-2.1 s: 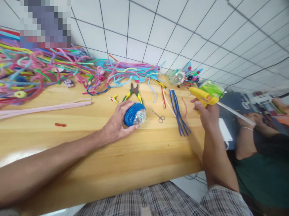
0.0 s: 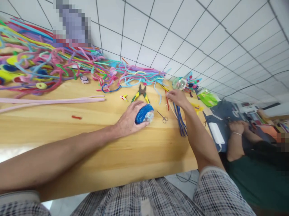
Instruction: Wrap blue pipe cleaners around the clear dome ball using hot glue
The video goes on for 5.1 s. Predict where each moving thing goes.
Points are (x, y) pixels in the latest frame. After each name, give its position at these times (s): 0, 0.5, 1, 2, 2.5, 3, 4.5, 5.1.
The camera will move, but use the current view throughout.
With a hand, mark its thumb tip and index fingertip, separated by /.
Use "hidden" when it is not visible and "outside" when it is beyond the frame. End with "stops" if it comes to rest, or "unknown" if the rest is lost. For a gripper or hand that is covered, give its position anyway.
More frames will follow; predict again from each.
long blue pipe cleaner: hidden hidden hidden hidden hidden hidden (191, 100) (185, 103)
right hand: (168, 95)/(167, 98) (182, 108)/(180, 109) (181, 106)/(179, 107) (163, 98)/(163, 100) (168, 99)/(167, 100) (161, 98)/(161, 102) (188, 96)/(184, 97) (193, 100)/(173, 97)

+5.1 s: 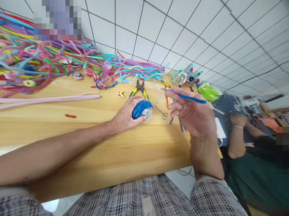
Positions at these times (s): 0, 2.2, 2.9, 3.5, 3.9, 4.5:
yellow hot glue gun: hidden (191, 98) (167, 116) stops
long blue pipe cleaner: (185, 97) (162, 96) stops
left hand: (145, 116)/(145, 101) (145, 117)/(141, 95) stops
right hand: (194, 93)/(172, 91) (184, 106)/(181, 103) (163, 122)/(162, 119) stops

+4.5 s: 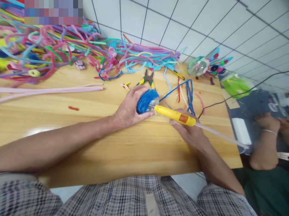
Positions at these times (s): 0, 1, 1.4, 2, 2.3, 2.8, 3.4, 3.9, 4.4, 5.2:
yellow hot glue gun: (175, 116) (176, 116) (176, 116) (177, 115) (178, 114) (231, 95) (220, 103) stops
long blue pipe cleaner: (173, 90) (173, 90) (173, 90) (173, 90) (173, 90) (173, 90) (173, 90) (173, 90) (172, 88) (189, 75)
right hand: (169, 121)/(170, 118) (170, 121)/(171, 119) (170, 121)/(171, 119) (171, 121)/(172, 120) (171, 119)/(172, 120) (219, 96)/(216, 100) (213, 113)/(216, 115) (162, 98)/(164, 102) (160, 95)/(165, 97) (162, 96)/(162, 95)

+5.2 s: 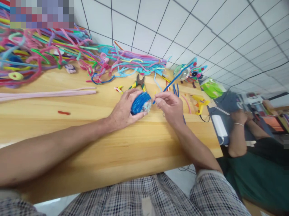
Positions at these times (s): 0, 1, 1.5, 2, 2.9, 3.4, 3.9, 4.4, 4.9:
long blue pipe cleaner: (175, 79) (194, 77) (199, 75) (203, 75) (194, 74) (170, 88) (163, 92) (162, 93) (160, 93)
right hand: (153, 97)/(154, 97) (150, 102)/(147, 103) (148, 103)/(144, 104) (148, 103)/(145, 104) (146, 103)/(143, 104) (147, 102)/(148, 101) (147, 101)/(149, 102) stops

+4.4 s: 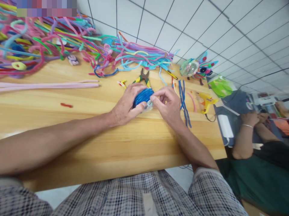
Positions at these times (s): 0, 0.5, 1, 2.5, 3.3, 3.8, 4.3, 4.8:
long blue pipe cleaner: (167, 88) (165, 89) (164, 90) (163, 90) (160, 88) (158, 87) stops
left hand: (146, 105)/(148, 89) (146, 104)/(148, 89) (145, 103)/(146, 88) (144, 102)/(143, 88) (145, 102)/(143, 87) (146, 105)/(144, 88) (145, 102)/(146, 91) (146, 103)/(146, 89)
right hand: (151, 95)/(153, 98) (151, 95)/(152, 98) (152, 100)/(150, 96) (152, 100)/(150, 95) (152, 100)/(150, 95) (151, 101)/(148, 94) (148, 105)/(146, 95) (149, 104)/(148, 94)

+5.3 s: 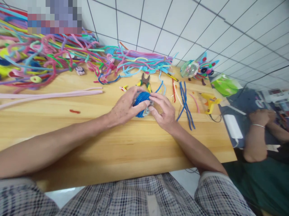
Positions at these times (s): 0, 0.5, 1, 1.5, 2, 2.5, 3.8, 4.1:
left hand: (147, 102)/(146, 93) (147, 101)/(147, 94) (147, 101)/(146, 92) (148, 102)/(148, 95) (148, 107)/(148, 92) (147, 113)/(150, 91) (147, 106)/(150, 92) (147, 105)/(150, 92)
right hand: (150, 107)/(147, 98) (149, 108)/(146, 97) (144, 111)/(147, 97) (146, 112)/(149, 98) (146, 112)/(150, 98) (149, 107)/(153, 95) stops

